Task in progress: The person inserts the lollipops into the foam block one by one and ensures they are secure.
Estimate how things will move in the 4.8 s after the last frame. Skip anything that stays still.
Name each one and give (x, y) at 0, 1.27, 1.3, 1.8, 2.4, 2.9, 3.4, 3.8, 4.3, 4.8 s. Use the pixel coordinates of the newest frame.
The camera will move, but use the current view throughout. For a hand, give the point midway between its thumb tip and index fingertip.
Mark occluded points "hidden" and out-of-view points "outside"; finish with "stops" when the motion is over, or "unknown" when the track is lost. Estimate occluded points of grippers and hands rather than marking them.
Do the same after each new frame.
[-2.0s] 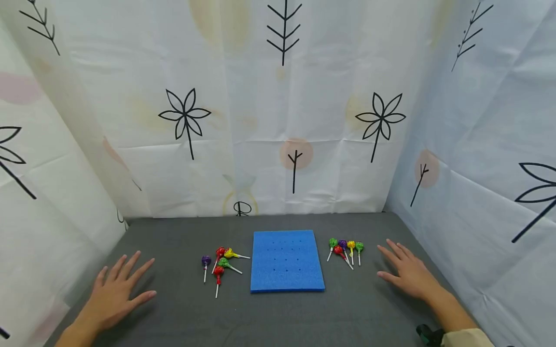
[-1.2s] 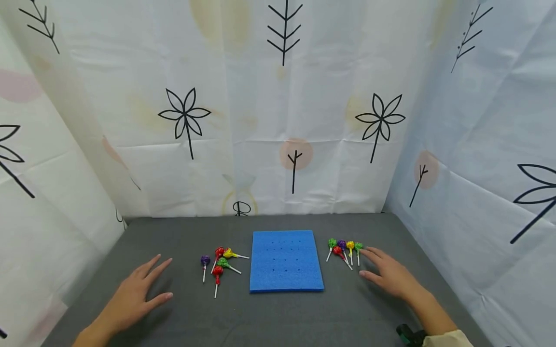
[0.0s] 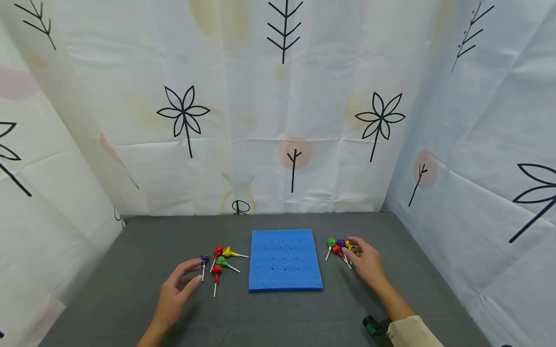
red lollipop: (337, 251) (337, 251) (337, 251) (337, 251) (337, 251) (337, 243) (332, 238) (330, 234) (327, 225) (324, 220)
left hand: (197, 269) (235, 257) (237, 257) (254, 266) (255, 275) stops
right hand: (345, 245) (335, 246) (335, 246) (333, 249) (333, 251) (333, 245) (330, 239) (328, 235) (325, 225) (323, 221)

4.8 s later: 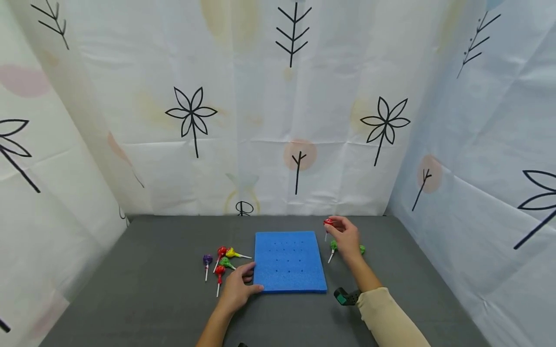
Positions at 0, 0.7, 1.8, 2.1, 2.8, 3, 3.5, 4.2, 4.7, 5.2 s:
red lollipop: (328, 223) (322, 225) (309, 227) (309, 228) (305, 228) stops
right hand: (327, 223) (322, 224) (309, 227) (308, 228) (305, 228) (305, 229) (303, 231) (304, 231) (311, 228) (322, 231)

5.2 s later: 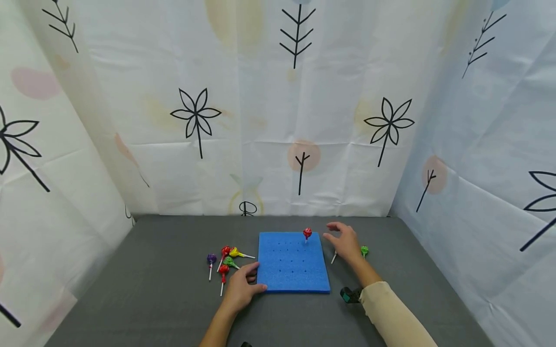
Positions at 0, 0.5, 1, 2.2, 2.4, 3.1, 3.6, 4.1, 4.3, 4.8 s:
right hand: (325, 231) (329, 237) (334, 243) (335, 245) (333, 244) (331, 246) (333, 250) (333, 249) (333, 248) (328, 247)

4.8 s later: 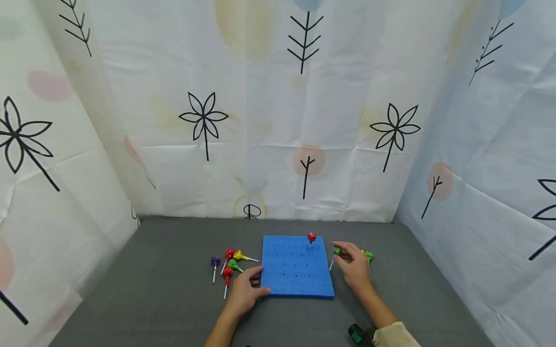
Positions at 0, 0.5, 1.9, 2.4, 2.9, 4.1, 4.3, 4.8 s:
green lollipop: (336, 252) (328, 248) (304, 231) (302, 232) (301, 233) (297, 234) stops
right hand: (333, 251) (325, 248) (302, 230) (299, 231) (298, 233) stops

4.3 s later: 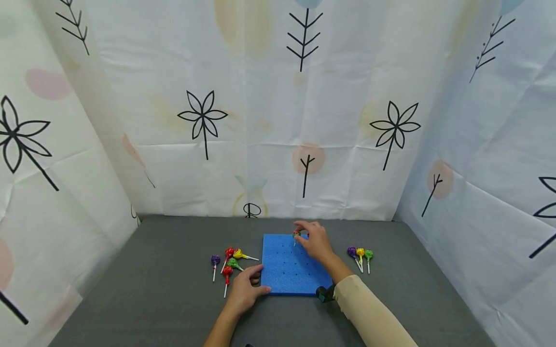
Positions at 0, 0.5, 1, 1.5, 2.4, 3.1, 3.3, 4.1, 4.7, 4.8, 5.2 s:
right hand: (293, 232) (294, 230) (300, 229) (315, 232) (335, 242) (346, 244) (348, 244) (348, 248) (348, 251) stops

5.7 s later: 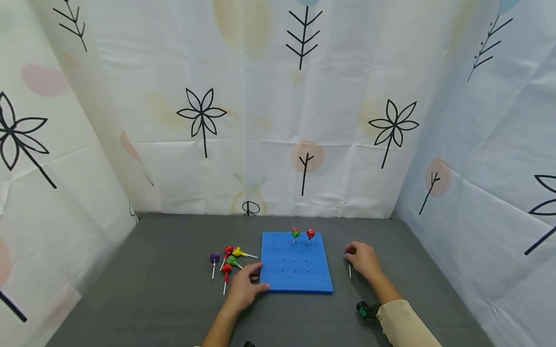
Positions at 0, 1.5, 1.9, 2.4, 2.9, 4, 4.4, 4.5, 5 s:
purple lollipop: (347, 254) (334, 248) (324, 250) (312, 248) (303, 242) (290, 232) (289, 230) stops
right hand: (346, 255) (333, 248) (322, 249) (310, 248) (301, 243) (288, 233) (287, 231) stops

